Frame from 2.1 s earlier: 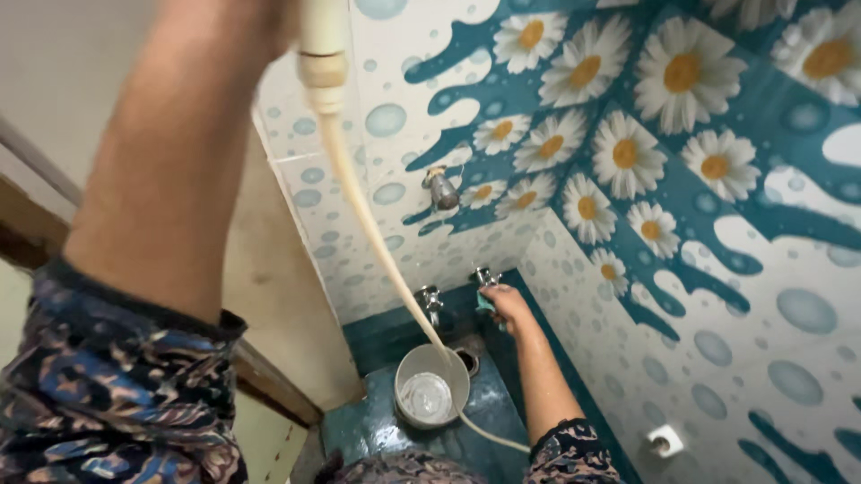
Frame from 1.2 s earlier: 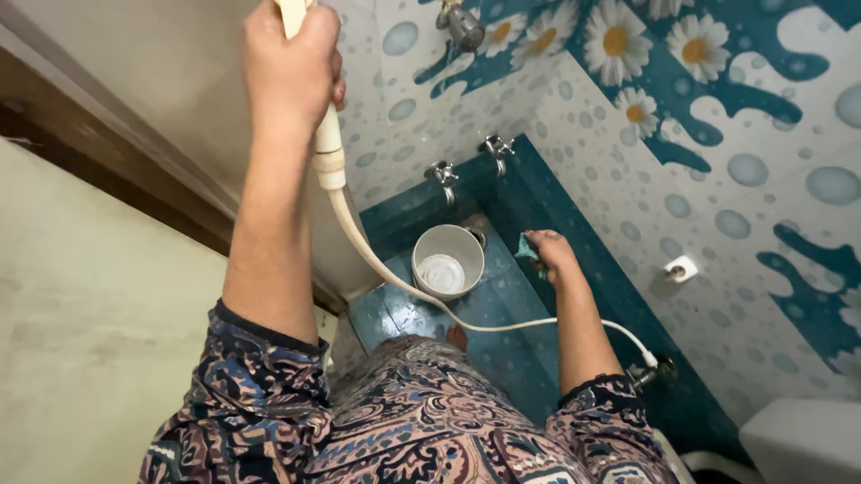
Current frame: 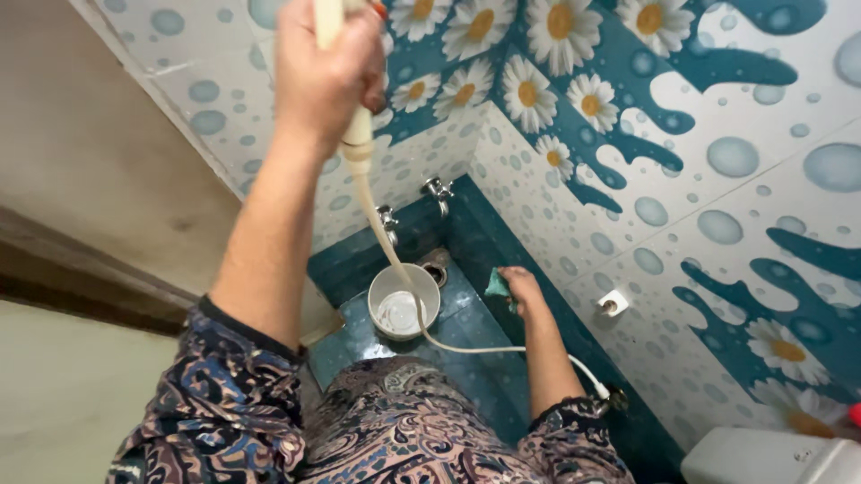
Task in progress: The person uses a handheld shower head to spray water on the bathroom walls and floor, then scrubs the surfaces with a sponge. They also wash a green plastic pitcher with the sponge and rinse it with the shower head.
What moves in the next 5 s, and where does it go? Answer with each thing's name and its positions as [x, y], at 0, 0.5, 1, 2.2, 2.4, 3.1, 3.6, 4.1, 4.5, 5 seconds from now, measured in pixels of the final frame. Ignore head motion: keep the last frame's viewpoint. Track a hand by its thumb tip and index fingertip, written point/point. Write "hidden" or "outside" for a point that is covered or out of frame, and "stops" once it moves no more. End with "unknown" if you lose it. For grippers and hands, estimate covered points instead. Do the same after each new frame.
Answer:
white handheld shower sprayer with hose: [344, 74] [320, 136] [300, 188] [251, 202] [252, 199] [497, 216] [562, 188] [620, 222] [632, 233] [604, 230]
teal green scrub sponge: [496, 284] [486, 276] [484, 287] [499, 317] [505, 317] [546, 334] [607, 347] [809, 413] [816, 429] [818, 419]
right hand: [500, 267]/[497, 269] [490, 262]/[486, 263] [490, 274]/[487, 273] [506, 315]/[506, 302] [511, 319]/[510, 308] [554, 337]/[556, 323] [627, 348]/[634, 341] [782, 406]/[855, 418] [809, 418]/[826, 426] [818, 415]/[845, 426]

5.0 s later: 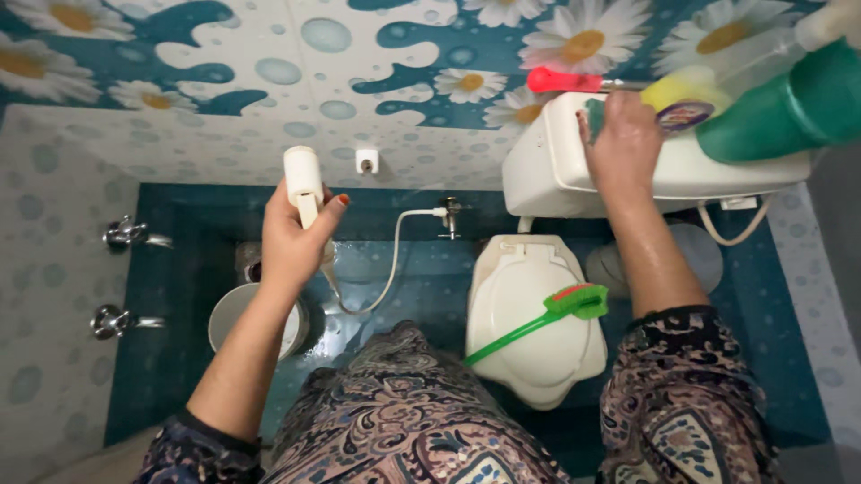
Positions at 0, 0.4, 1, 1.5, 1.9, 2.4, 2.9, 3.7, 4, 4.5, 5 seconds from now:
white handheld shower sprayer with hose: [305, 190] [273, 195] [248, 205] [207, 189] [203, 181] [193, 190] [184, 193] [170, 207] [159, 221] [168, 251] [185, 260]
teal green scrub sponge: [595, 118] [594, 106] outside outside [233, 42] outside outside [203, 62] outside [206, 135] hidden
left hand: [343, 202]/[327, 201] [308, 207]/[294, 206] [280, 215]/[265, 216] [241, 190]/[227, 191] [234, 181]/[221, 182] [220, 188]/[207, 188] [210, 189]/[197, 187] [193, 203]/[178, 196] [184, 213]/[178, 218] [189, 239]/[181, 240] [205, 251]/[197, 251]
right hand: [592, 115]/[611, 104] [594, 106]/[604, 110] outside outside [254, 66]/[204, 48] outside [158, 37]/[98, 12] [226, 90]/[185, 78] outside [221, 148]/[177, 147] [90, 95]/[65, 86]

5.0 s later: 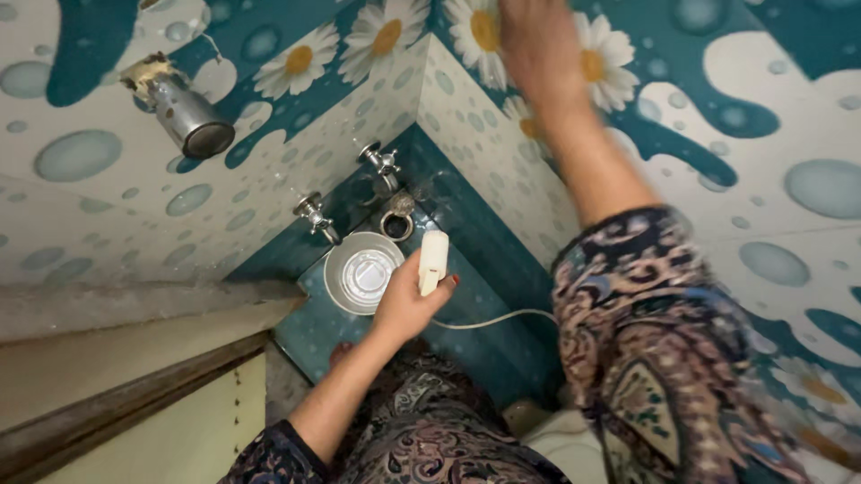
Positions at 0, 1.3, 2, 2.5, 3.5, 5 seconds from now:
white handheld shower sprayer with hose: [432, 262] [342, 255] [160, 289] [90, 165] [143, 121] [139, 142]
teal green scrub sponge: hidden hidden [357, 83] [337, 96] [302, 39] hidden
left hand: [453, 280]/[444, 264] [369, 269]/[360, 262] [204, 293]/[197, 284] [144, 181]/[138, 151] [178, 150]/[180, 135] [170, 172]/[170, 153]
right hand: [521, 38]/[518, 12] [434, 86]/[430, 72] [327, 99]/[346, 87] [298, 106]/[337, 88] [297, 73]/[325, 51] unknown

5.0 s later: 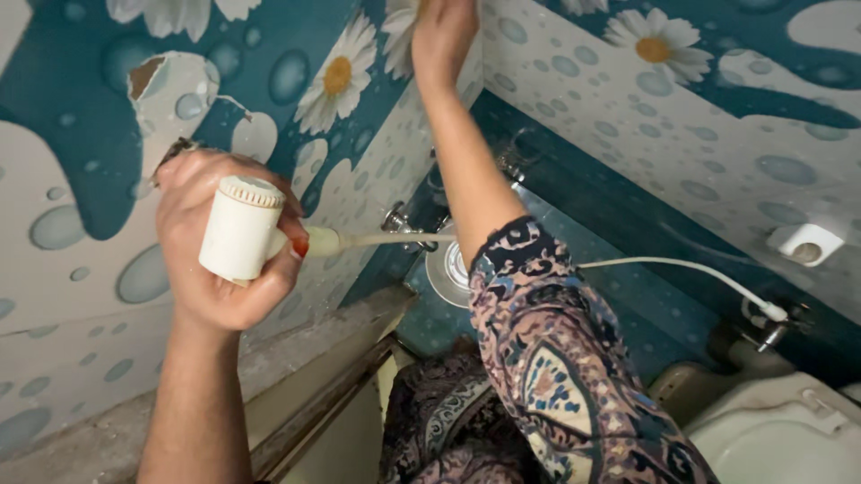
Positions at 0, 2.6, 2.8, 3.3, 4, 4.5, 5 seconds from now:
white handheld shower sprayer with hose: [249, 234] [244, 315] [291, 316] [596, 447] [708, 396] [665, 365] [611, 343]
teal green scrub sponge: hidden [597, 158] [673, 189] outside [824, 290] [832, 329] [793, 201]
left hand: [294, 262]/[290, 238] [287, 319]/[284, 294] [326, 326]/[319, 294] [621, 453]/[622, 446] [720, 418]/[721, 415] [682, 389]/[679, 381] [622, 366]/[620, 352]

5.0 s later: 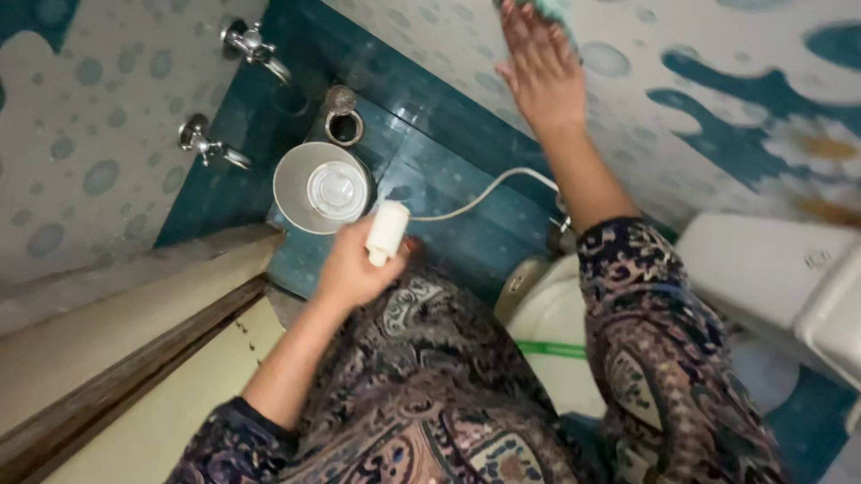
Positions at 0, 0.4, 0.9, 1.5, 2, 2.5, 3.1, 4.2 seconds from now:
white handheld shower sprayer with hose: [386, 233] [348, 224] [338, 212] [343, 211] [338, 215] [333, 214] [339, 219] outside
teal green scrub sponge: [552, 13] [489, 106] [466, 112] [435, 98] [451, 124] [400, 79] hidden [496, 183]
left hand: [402, 251]/[401, 237] [364, 235]/[363, 222] [353, 226]/[355, 209] [356, 223]/[357, 214] [350, 225]/[352, 216] [346, 224]/[348, 214] [350, 229]/[351, 217] outside
right hand: [504, 71]/[512, 23] [484, 133]/[472, 99] [469, 128]/[442, 105] [460, 125]/[428, 108] [471, 141]/[442, 126] [422, 108]/[400, 82] [326, 15]/outside [501, 187]/[495, 168]

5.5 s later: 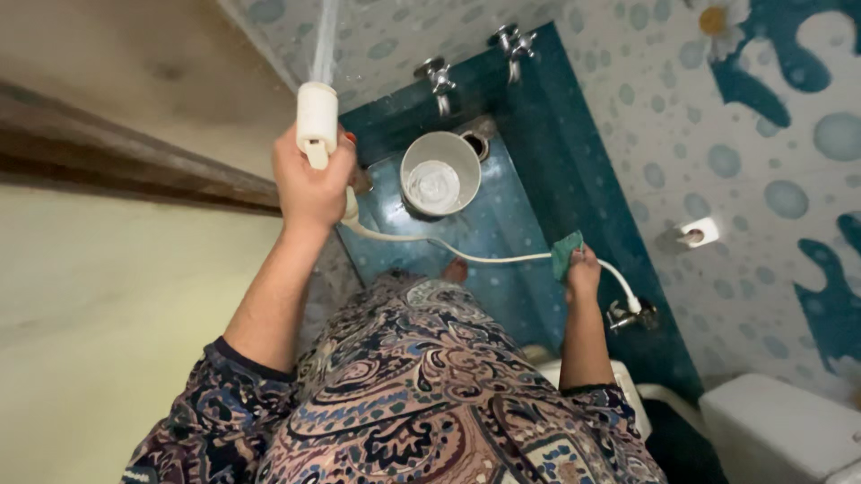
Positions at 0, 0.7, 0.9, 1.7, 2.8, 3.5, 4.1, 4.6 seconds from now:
white handheld shower sprayer with hose: [318, 128] [322, 161] [342, 186] [673, 176] outside outside [619, 10] [686, 135]
teal green scrub sponge: [565, 254] [549, 278] [552, 291] [622, 323] [654, 311] [630, 334] [631, 355] [627, 346]
left hand: [346, 141]/[347, 143] [343, 181]/[345, 182] [364, 201]/[364, 200] [679, 229]/[677, 217] outside outside outside [694, 163]/[678, 159]
right hand: [576, 247]/[574, 236] [560, 276]/[560, 264] [567, 287]/[565, 275] [635, 320]/[631, 312] [674, 320]/[678, 306] [646, 342]/[651, 328] [648, 363]/[648, 347] [643, 354]/[643, 340]

